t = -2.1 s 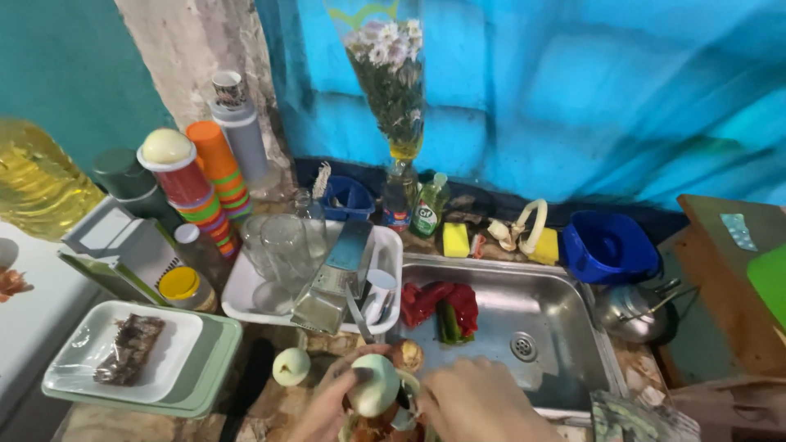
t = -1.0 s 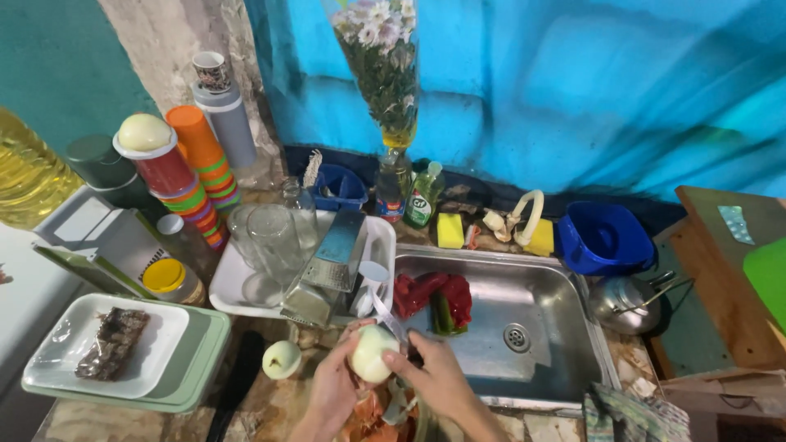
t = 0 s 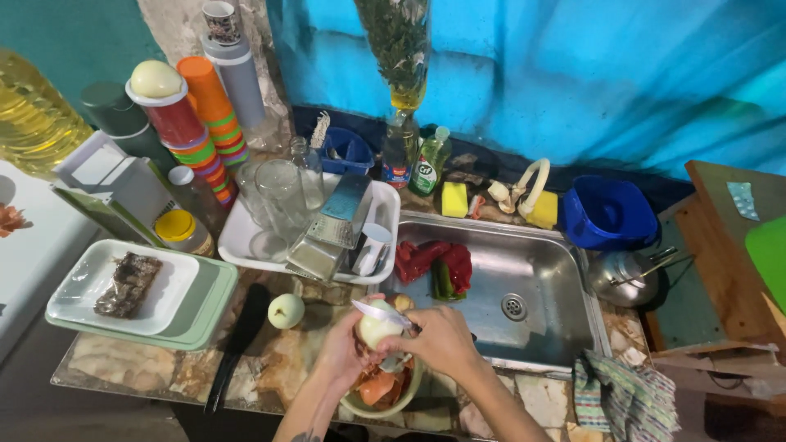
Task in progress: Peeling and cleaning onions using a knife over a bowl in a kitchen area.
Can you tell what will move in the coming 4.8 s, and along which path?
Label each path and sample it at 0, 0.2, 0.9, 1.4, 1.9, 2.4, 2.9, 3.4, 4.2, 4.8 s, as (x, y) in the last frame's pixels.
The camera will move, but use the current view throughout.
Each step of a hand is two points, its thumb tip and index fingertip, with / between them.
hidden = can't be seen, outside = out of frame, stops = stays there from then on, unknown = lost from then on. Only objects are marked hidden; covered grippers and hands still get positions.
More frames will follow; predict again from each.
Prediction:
large white onion: (379, 327) (379, 329) (349, 314) (344, 323) (369, 337) (377, 327) (327, 318) (354, 332) (370, 318) (348, 310)
black-handled kitchen knife: (388, 317) (388, 326) (388, 348) (386, 321) (378, 320) (383, 337) (393, 350) (365, 315) (378, 318) (374, 370)
left hand: (361, 308)/(381, 299) (360, 306)/(381, 303) (329, 294)/(349, 303) (326, 305)/(339, 303) (353, 308)/(371, 315) (361, 301)/(385, 314) (301, 298)/(325, 303) (331, 306)/(352, 311) (353, 294)/(378, 309) (328, 288)/(362, 298)
right hand: (381, 351)/(413, 337) (380, 348)/(405, 338) (387, 370)/(414, 350) (368, 342)/(396, 328) (368, 355)/(388, 330) (380, 356)/(409, 336) (387, 368)/(412, 351) (356, 366)/(400, 334) (373, 330)/(405, 327) (381, 385)/(406, 357)

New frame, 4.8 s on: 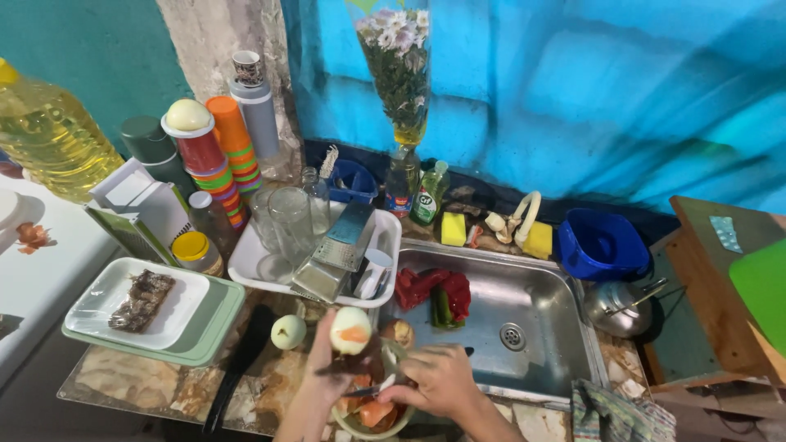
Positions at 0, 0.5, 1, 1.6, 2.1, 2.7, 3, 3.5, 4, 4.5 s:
large white onion: (351, 330) (325, 334) (359, 352) (366, 345) (335, 325) (353, 342) (358, 344) (360, 347) (369, 349) (367, 345)
black-handled kitchen knife: (376, 388) (373, 358) (370, 330) (378, 336) (395, 344) (375, 324) (381, 320) (391, 321) (402, 331) (409, 320)
left hand: (333, 308)/(365, 319) (308, 319)/(319, 322) (343, 326)/(368, 338) (352, 317)/(378, 334) (325, 309)/(334, 317) (353, 327)/(353, 329) (361, 331)/(349, 334) (368, 334)/(349, 335) (373, 336)/(362, 333) (378, 340)/(369, 336)
right hand: (382, 403)/(407, 377) (384, 380)/(397, 363) (358, 380)/(394, 350) (370, 350)/(402, 348) (389, 356)/(407, 355) (363, 339)/(372, 317) (380, 339)/(377, 323) (384, 339)/(381, 327) (392, 342)/(387, 331) (401, 345)/(401, 322)

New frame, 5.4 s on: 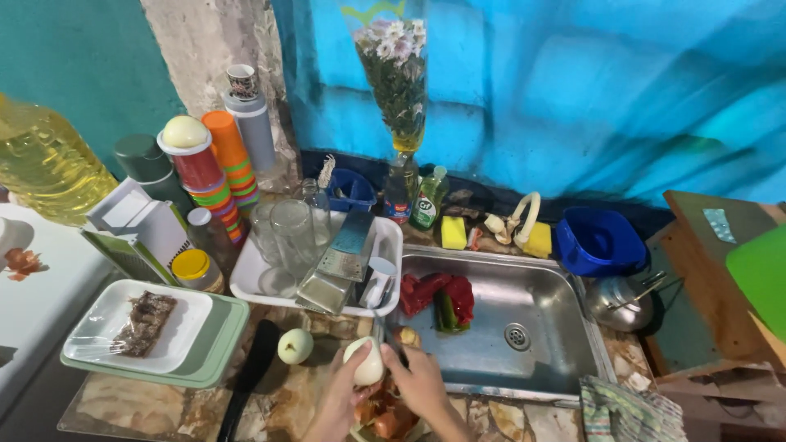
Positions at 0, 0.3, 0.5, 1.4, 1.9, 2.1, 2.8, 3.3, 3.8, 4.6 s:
large white onion: (364, 361) (373, 363) (377, 367) (373, 363) (376, 360) (377, 357) (376, 370) (377, 370) (372, 360) (364, 362)
black-handled kitchen knife: (393, 343) (388, 335) (388, 336) (406, 331) (405, 325) (398, 321) (386, 322) (396, 330) (421, 325) (399, 334)
left hand: (364, 346)/(364, 345) (373, 345)/(376, 347) (382, 348)/(378, 350) (378, 344)/(371, 341) (371, 333)/(384, 340) (370, 332)/(382, 341) (373, 338)/(385, 350) (374, 341)/(376, 348) (356, 335)/(369, 344) (348, 345)/(358, 347)
right hand: (389, 352)/(389, 351) (392, 350)/(398, 366) (395, 357)/(403, 366) (390, 348)/(390, 350) (384, 357)/(390, 340) (376, 373)/(390, 341) (372, 359)/(390, 346) (389, 348)/(399, 342) (405, 343)/(407, 332) (397, 353)/(393, 352)

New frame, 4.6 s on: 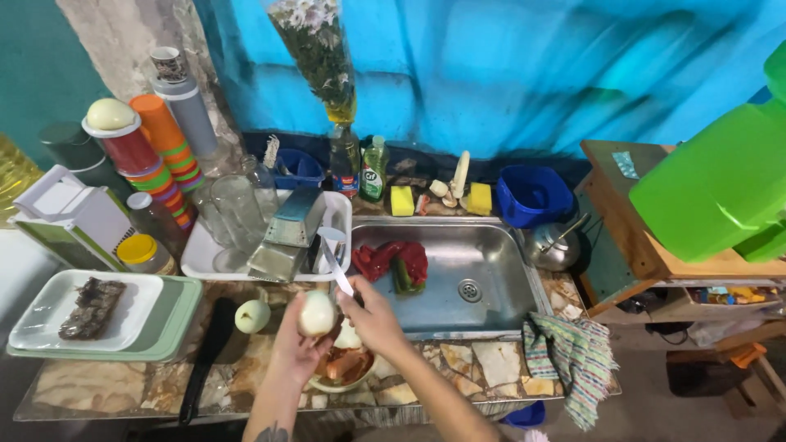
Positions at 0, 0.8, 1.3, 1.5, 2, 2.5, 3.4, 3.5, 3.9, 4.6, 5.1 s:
large white onion: (317, 313) (327, 315) (331, 313) (331, 310) (331, 313) (339, 314) (316, 305) (317, 305) (319, 306) (324, 309) (325, 311)
black-handled kitchen knife: (341, 279) (363, 279) (358, 296) (360, 285) (366, 276) (358, 293) (353, 320) (353, 321) (356, 322) (359, 331) (360, 331)
left hand: (298, 299)/(311, 302) (310, 303)/(328, 303) (310, 303)/(330, 302) (318, 311)/(328, 302) (338, 336)/(329, 293) (356, 337)/(330, 279) (328, 322)/(312, 284) (329, 323)/(313, 285) (332, 324)/(318, 286) (331, 323)/(319, 286) (332, 328)/(322, 274)
right hand: (340, 294)/(338, 296) (347, 297)/(343, 294) (335, 327)/(350, 308) (343, 314)/(349, 311) (366, 294)/(363, 304) (366, 294)/(357, 294) (378, 334)/(359, 314) (379, 333)/(359, 313) (385, 331)/(364, 314) (382, 340)/(363, 331) (382, 337)/(364, 331)

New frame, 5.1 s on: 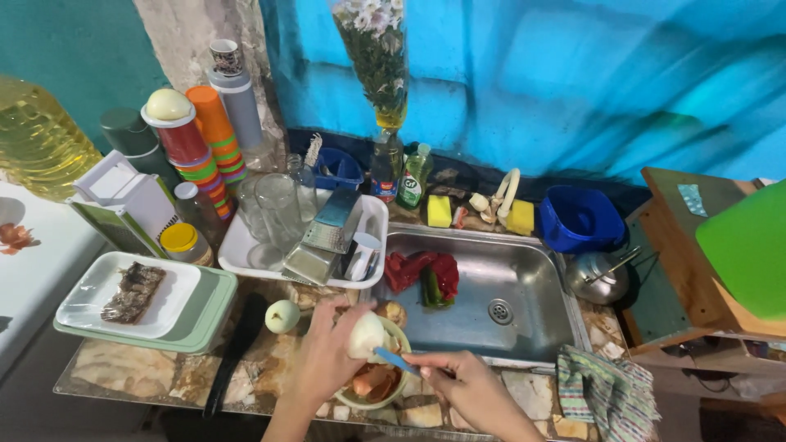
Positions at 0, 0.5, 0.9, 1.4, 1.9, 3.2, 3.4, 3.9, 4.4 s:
black-handled kitchen knife: (398, 361) (389, 364) (391, 366) (389, 366) (390, 354) (398, 353) (408, 360) (383, 359) (382, 355)
left hand: (370, 353)/(366, 297) (364, 346)/(366, 308) (353, 341)/(364, 311) (364, 341)/(361, 310) (362, 344)/(355, 307) (359, 343)/(345, 306) (363, 342)/(345, 306) (362, 348)/(345, 311) (365, 359)/(356, 319)
right hand: (421, 371)/(402, 361) (407, 379)/(395, 367) (407, 376)/(394, 371) (404, 372)/(386, 380) (406, 371)/(397, 371) (407, 370)/(399, 360) (416, 386)/(407, 361) (403, 384)/(395, 360) (396, 373)/(394, 369)

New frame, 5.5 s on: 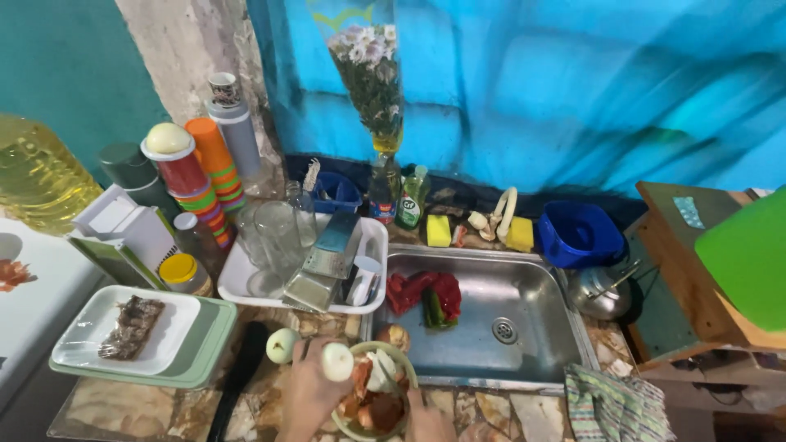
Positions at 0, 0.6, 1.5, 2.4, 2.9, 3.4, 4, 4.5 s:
large white onion: (336, 361) (332, 361) (290, 364) (296, 374) (281, 379) (251, 373) (470, 291) (486, 270)
black-handled kitchen knife: (410, 378) (414, 401) (403, 396) (403, 392) (426, 373) (488, 268) (459, 223) (518, 296)
left hand: (351, 379)/(334, 338) (349, 385)/(328, 342) (304, 363)/(282, 359) (310, 378)/(283, 371) (298, 379)/(279, 376) (295, 392)/(270, 380) (486, 299)/(458, 278) (501, 277)/(484, 248)
right hand: (411, 410)/(410, 383) (412, 421)/(431, 399) (415, 422)/(418, 401) (409, 414)/(411, 400) (427, 393)/(430, 381) (490, 282)/(494, 272) (468, 234)/(471, 221) (483, 267)/(482, 279)

